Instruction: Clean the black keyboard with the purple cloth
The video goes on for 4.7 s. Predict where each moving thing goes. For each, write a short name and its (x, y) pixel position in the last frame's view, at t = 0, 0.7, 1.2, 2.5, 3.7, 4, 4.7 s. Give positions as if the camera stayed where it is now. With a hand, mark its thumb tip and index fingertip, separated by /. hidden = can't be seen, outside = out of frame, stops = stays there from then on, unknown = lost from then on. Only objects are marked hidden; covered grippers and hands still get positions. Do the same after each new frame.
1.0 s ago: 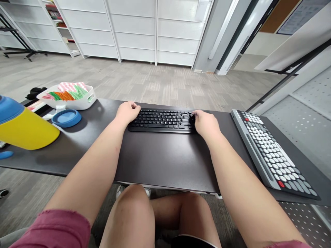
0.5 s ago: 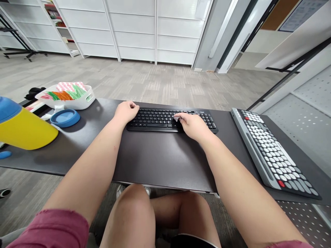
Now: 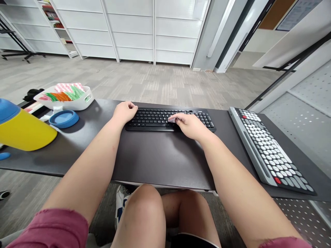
right hand: (177, 120)/(168, 121) (183, 117)/(176, 115) (176, 118)/(167, 118) (179, 118)/(172, 118) stops

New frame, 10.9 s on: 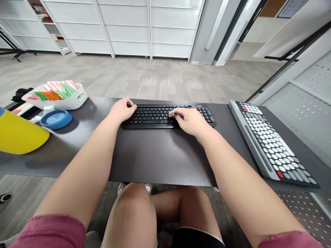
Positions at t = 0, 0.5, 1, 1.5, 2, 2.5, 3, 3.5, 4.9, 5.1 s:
purple cloth: (174, 115) (174, 115) (174, 116) (181, 108) (182, 112) (179, 112) stops
right hand: (177, 116)/(169, 116) (177, 116)/(169, 117) (177, 117)/(170, 120) (184, 105)/(178, 104) (186, 110)/(181, 109) (183, 113)/(175, 113) (181, 115)/(173, 113) stops

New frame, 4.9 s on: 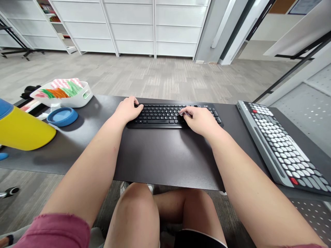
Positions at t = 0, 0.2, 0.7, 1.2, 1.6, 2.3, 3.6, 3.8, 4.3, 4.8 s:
purple cloth: (183, 114) (184, 114) (184, 114) (183, 114) (183, 114) (183, 114) (185, 115) (193, 108) (189, 111) (181, 116)
right hand: (186, 115)/(180, 115) (186, 115)/(180, 115) (186, 116)/(180, 115) (186, 116)/(180, 115) (186, 115)/(180, 115) (185, 116)/(180, 115) (187, 114)/(181, 116) (198, 102)/(192, 101) (190, 112)/(185, 111) (185, 117)/(178, 119)

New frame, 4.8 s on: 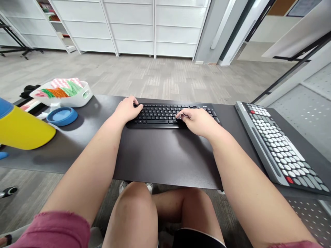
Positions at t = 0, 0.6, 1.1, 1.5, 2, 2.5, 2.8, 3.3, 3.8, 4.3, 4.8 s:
purple cloth: (180, 116) (186, 117) (200, 108) (192, 108) (192, 108) (211, 100) (200, 109) (192, 109) (193, 107) (190, 108) (187, 108)
left hand: (142, 107)/(138, 106) (141, 105)/(138, 104) (143, 103)/(140, 105) (140, 99)/(137, 105) (139, 103)/(136, 106) (137, 104)/(134, 109) (139, 105)/(134, 108) (139, 104)/(135, 108) (140, 104)/(135, 108) (138, 104)/(135, 108) (137, 105)/(135, 109)
right hand: (184, 117)/(177, 119) (188, 108)/(182, 108) (202, 107)/(199, 106) (196, 109)/(190, 106) (196, 108)/(190, 106) (210, 100)/(208, 99) (201, 110)/(199, 110) (196, 109)/(192, 106) (196, 107)/(192, 105) (194, 109)/(188, 107) (190, 108)/(185, 107)

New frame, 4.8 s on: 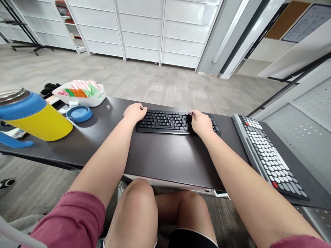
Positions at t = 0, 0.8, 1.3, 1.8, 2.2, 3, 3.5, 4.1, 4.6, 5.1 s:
purple cloth: (191, 115) (182, 114) (179, 121) (181, 124) (181, 123) (187, 115) (202, 109) (188, 115) stops
right hand: (194, 115)/(189, 114) (185, 116)/(178, 114) (182, 121)/(175, 122) (182, 124)/(177, 128) (181, 122)/(177, 125) (188, 115)/(185, 116) (203, 107)/(199, 108) (189, 115)/(187, 115) stops

